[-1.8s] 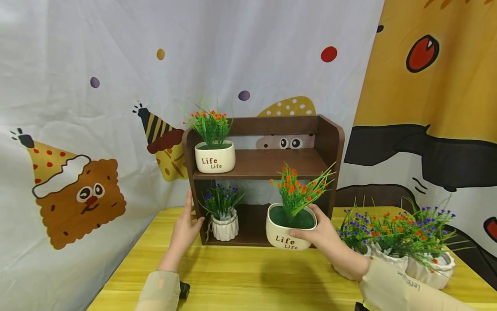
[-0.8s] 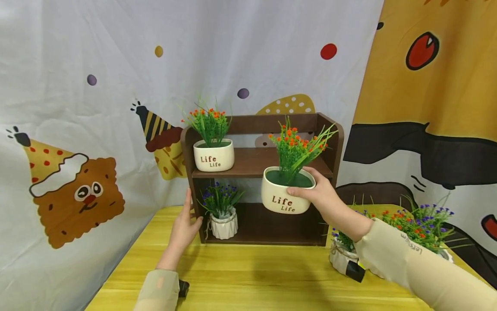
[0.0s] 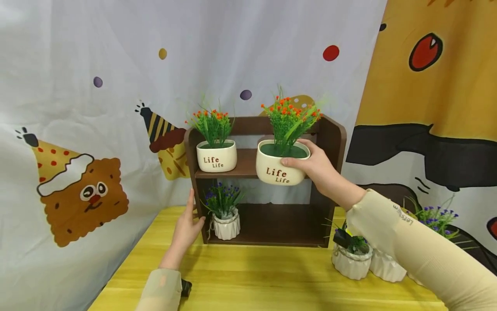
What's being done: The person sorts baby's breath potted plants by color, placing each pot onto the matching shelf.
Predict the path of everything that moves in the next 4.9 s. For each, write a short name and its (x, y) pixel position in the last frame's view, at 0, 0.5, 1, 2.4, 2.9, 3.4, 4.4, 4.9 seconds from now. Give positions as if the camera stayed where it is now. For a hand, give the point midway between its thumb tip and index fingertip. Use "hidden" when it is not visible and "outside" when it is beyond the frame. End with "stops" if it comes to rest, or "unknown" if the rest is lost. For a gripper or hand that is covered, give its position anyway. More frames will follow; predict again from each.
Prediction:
orange-flowered plant in cream oval 'Life' pot: (282, 155) (274, 135) (269, 123) (259, 139) (258, 147) stops
right hand: (290, 149) (282, 128) (275, 116) (263, 135) (263, 141) (263, 143) (296, 153) (309, 210)

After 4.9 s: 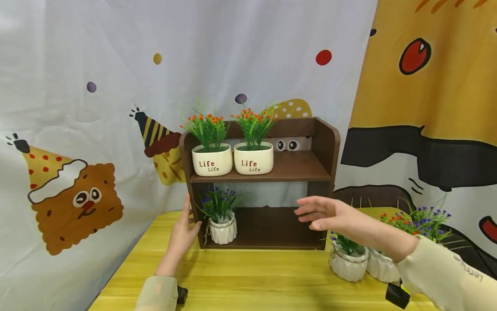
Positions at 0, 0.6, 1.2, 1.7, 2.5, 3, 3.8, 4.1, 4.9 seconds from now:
right hand: (305, 213) (318, 273) (357, 282) (370, 265) (362, 261) (358, 256) (351, 250) (351, 248) (348, 248)

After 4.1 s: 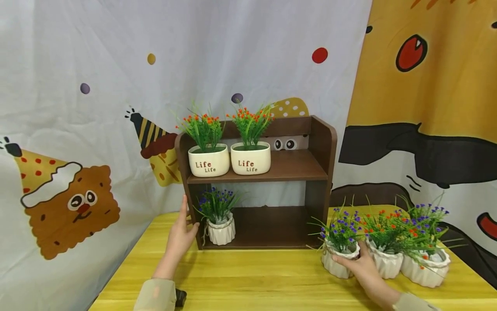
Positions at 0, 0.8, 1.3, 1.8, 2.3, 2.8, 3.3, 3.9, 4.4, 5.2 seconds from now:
purple-flowered plant in white ribbed pot: (341, 251) (338, 252) (334, 249) (327, 247) (321, 243) (311, 238) (294, 245) (281, 245) (273, 236) (263, 223)
right hand: (349, 247) (346, 247) (342, 243) (335, 242) (328, 238) (312, 235) (296, 241) (286, 240) (276, 231) (265, 215)

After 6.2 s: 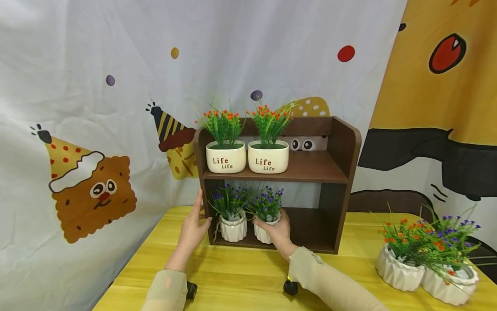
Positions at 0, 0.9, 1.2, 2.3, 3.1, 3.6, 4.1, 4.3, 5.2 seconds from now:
orange-flowered plant in white ribbed pot: (402, 263) (402, 263) (402, 263) (402, 263) (402, 263) (402, 263) (402, 263) (402, 263) (393, 256)

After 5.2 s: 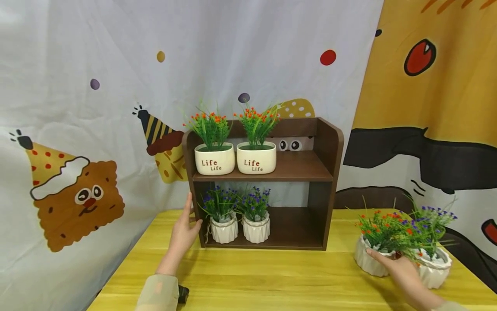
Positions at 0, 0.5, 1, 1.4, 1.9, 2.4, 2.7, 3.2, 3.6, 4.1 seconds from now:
orange-flowered plant in white ribbed pot: (377, 250) (375, 247) (373, 243) (372, 240) (374, 230) (373, 219) (372, 212) (373, 203) (372, 198) (364, 195)
right hand: (385, 255) (381, 244) (381, 239) (380, 238) (383, 229) (377, 217) (371, 210) (372, 198) (370, 195) (362, 193)

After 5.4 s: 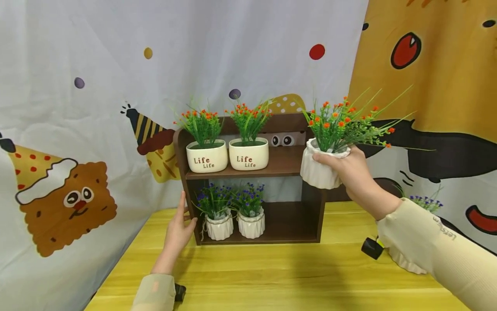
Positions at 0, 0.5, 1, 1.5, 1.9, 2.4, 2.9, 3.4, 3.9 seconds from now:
orange-flowered plant in white ribbed pot: (326, 155) (312, 148) (306, 142) (300, 143) (297, 143) hidden hidden hidden (288, 143)
right hand: (321, 149) (307, 141) (302, 137) stops

